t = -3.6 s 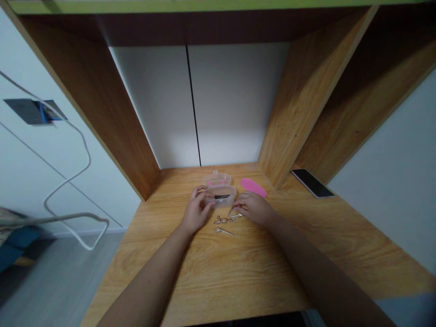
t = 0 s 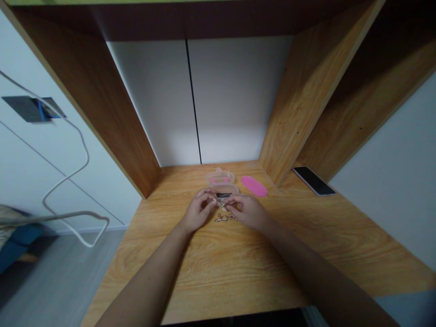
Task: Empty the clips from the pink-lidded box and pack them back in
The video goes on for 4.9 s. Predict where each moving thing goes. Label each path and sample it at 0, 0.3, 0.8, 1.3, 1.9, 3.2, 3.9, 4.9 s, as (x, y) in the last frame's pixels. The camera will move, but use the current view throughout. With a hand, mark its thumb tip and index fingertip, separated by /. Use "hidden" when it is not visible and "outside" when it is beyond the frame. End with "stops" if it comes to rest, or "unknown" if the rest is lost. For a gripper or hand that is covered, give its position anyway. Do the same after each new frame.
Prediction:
straight metal hair clip: (221, 204) (222, 207) (223, 207) (221, 206) (221, 206) (223, 206) (224, 193) (223, 196)
right hand: (229, 207)/(223, 206) (231, 209)/(226, 208) (231, 211)/(226, 207) (226, 211)/(229, 203) (223, 214)/(229, 206) (221, 209)/(223, 206) (228, 193)/(225, 196) (238, 217)/(234, 214)

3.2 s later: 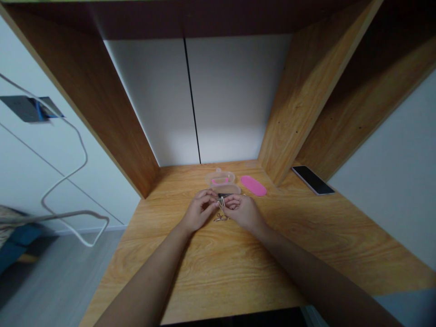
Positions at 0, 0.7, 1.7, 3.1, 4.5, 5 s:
straight metal hair clip: (222, 205) (223, 193) stops
left hand: (218, 204)/(219, 206) (215, 203)/(213, 208) (212, 203)/(211, 207) stops
right hand: (220, 209)/(222, 205) (227, 193)/(224, 196) (237, 217)/(233, 213) (233, 212)/(229, 211) (234, 216)/(230, 215) (228, 220)/(227, 212)

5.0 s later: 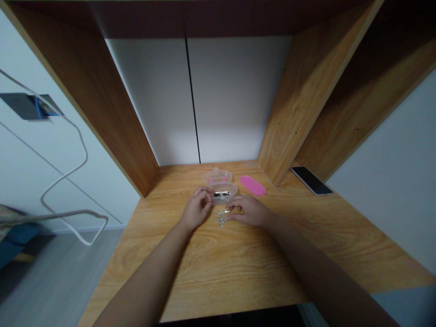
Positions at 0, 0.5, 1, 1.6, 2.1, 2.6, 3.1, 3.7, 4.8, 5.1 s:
gold chain-link hair clip: (224, 216) (223, 220) (225, 226) (223, 225) (221, 227) (220, 221) (224, 202) (221, 207) (222, 192) (222, 195)
right hand: (228, 219)/(227, 211) (229, 219)/(229, 216) (233, 224)/(230, 224) (229, 227)/(229, 225) (232, 230)/(230, 231) (230, 225)/(228, 224) (225, 208)/(227, 207) (224, 211)/(228, 210) (224, 201)/(231, 200) (221, 202)/(229, 202)

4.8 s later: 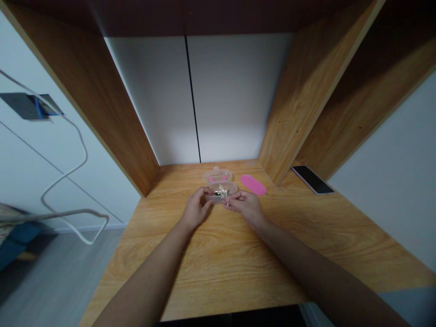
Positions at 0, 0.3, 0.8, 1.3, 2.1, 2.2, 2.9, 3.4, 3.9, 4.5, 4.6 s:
left hand: (213, 200)/(212, 196) (214, 201)/(213, 199) (213, 201)/(216, 190) (214, 201)/(216, 197) (214, 201)/(217, 197) (215, 201)/(218, 198) (217, 200)/(219, 198) (212, 197)/(215, 196) (214, 202)/(216, 200) (215, 206)/(218, 204) (216, 207)/(221, 204)
right hand: (224, 200)/(231, 199) (222, 201)/(230, 201) (222, 200)/(229, 201) (221, 200)/(227, 202) (227, 196)/(229, 198) (226, 198)/(227, 199) (223, 199)/(221, 200) (223, 199)/(225, 202) (226, 198)/(226, 200) unknown

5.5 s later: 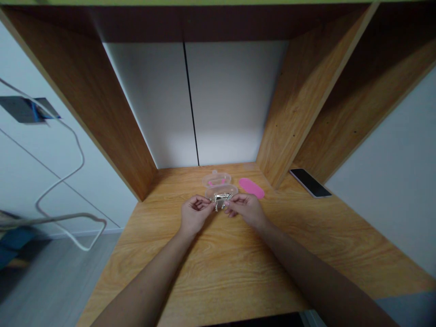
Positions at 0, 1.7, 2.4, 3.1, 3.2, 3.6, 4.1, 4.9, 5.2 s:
pink oval lid: (251, 188) (251, 188) (251, 188) (251, 188) (250, 189) (251, 188) (253, 189) (225, 188) (221, 192)
right hand: (225, 203)/(226, 204) (222, 211)/(226, 214) (227, 191)/(229, 194) (245, 182)/(244, 184) (252, 186)/(252, 188) (252, 197)/(252, 196) (256, 197)/(256, 195) (232, 196)/(227, 184) (227, 199)/(221, 186)

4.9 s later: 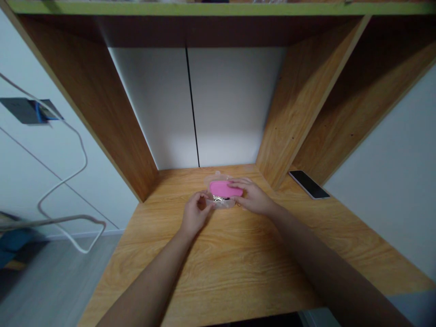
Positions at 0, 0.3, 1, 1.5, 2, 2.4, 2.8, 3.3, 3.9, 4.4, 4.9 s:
small pale ring: (243, 200) (243, 200) (243, 200) (243, 200) (243, 200) (244, 199) (244, 196) (241, 194) (223, 205) stops
left hand: (213, 204)/(208, 199) (214, 203)/(204, 194) (214, 203)/(212, 199) (214, 202)/(212, 200) (213, 202)/(210, 199) (212, 201)/(211, 199) (210, 200)/(209, 195) (208, 202)/(207, 196) (221, 209)/(221, 208) (215, 206)/(215, 207) (215, 207)/(215, 208)
right hand: (232, 197)/(227, 185) (227, 200)/(221, 188) (228, 204)/(222, 196) (229, 203)/(222, 195) (248, 194)/(245, 193) (244, 199)/(242, 199) (246, 195)/(243, 197) (242, 195)/(238, 195) (225, 207)/(223, 206) (224, 204)/(226, 204) (224, 205)/(227, 207)

